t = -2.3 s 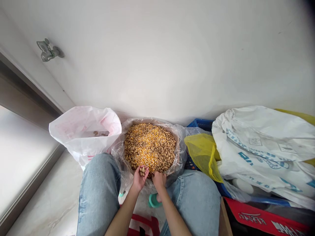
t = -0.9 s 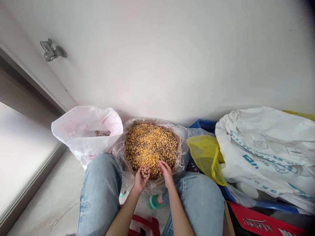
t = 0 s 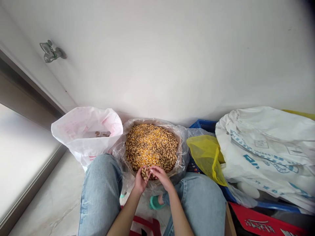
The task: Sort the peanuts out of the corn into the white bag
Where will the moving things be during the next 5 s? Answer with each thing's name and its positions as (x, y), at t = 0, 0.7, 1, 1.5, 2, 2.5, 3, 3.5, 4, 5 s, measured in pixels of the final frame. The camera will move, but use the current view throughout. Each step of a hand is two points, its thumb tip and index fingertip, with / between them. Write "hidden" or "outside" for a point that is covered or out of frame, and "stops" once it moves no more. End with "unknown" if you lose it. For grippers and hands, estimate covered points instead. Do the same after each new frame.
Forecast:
handful of peanuts: (145, 173) (145, 174) (145, 174) (144, 173) (102, 125) hidden hidden hidden hidden hidden
left hand: (143, 168)/(145, 166) (143, 168)/(145, 168) (143, 168)/(145, 168) (142, 169)/(144, 167) (94, 131)/(104, 125) (145, 154)/(147, 154) (139, 159)/(136, 155) (148, 153)/(151, 153) (141, 156)/(142, 154) (142, 166)/(144, 165)
right hand: (153, 170)/(151, 168) (165, 167)/(163, 165) (164, 164)/(164, 166) (155, 168)/(153, 165) (153, 168)/(150, 167) (156, 176)/(154, 171) (157, 167)/(161, 164) (153, 153)/(148, 151) (162, 156)/(161, 154) (164, 157)/(164, 154)

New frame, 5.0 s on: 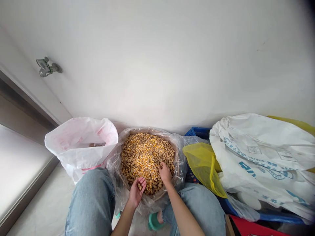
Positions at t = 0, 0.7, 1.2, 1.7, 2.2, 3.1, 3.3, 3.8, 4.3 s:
right hand: (161, 167)/(161, 165) (145, 182)/(144, 182) (156, 168)/(156, 166) (150, 172)/(149, 171) (159, 164)/(159, 164) (157, 166)/(157, 163) (156, 164)/(156, 164) (144, 173)/(143, 174) (140, 175)/(139, 176)

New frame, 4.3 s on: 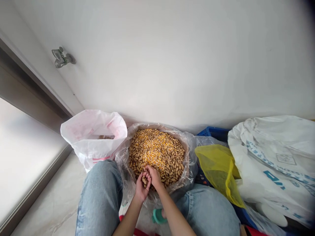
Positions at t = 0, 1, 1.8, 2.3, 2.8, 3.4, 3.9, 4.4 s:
handful of peanuts: (145, 180) (147, 179) (147, 180) (137, 164) hidden hidden hidden hidden
left hand: (144, 173)/(145, 173) (145, 173)/(147, 172) (146, 174)/(147, 172) (136, 160)/(135, 157) (115, 137)/(112, 135) (148, 177)/(150, 173) stops
right hand: (147, 171)/(146, 171) (153, 174)/(153, 173) (154, 172)/(154, 170) (161, 180)/(159, 178) (159, 184)/(156, 183) (154, 188)/(151, 184) (152, 188)/(149, 184) (164, 182)/(161, 179)

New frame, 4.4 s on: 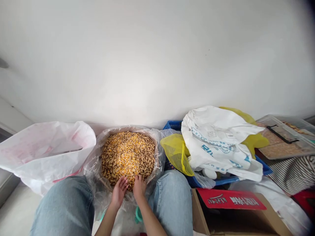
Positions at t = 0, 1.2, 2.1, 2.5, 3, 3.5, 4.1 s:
right hand: (139, 179)/(136, 178) (133, 179)/(130, 175) (142, 176)/(140, 175) (139, 177)/(136, 178) (141, 178)/(139, 176) (128, 177)/(127, 178) (137, 176)/(137, 176)

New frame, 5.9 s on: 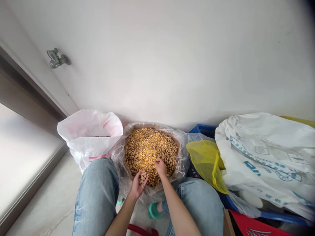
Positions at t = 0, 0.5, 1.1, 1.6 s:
handful of peanuts: (143, 177) (143, 178) (137, 168) (99, 129)
left hand: (141, 172)/(143, 172) (141, 171)/(142, 171) (135, 163)/(135, 161) (96, 127)/(102, 128)
right hand: (156, 162)/(157, 162) (148, 176)/(147, 177) (147, 176)/(144, 175) (147, 178)/(145, 179)

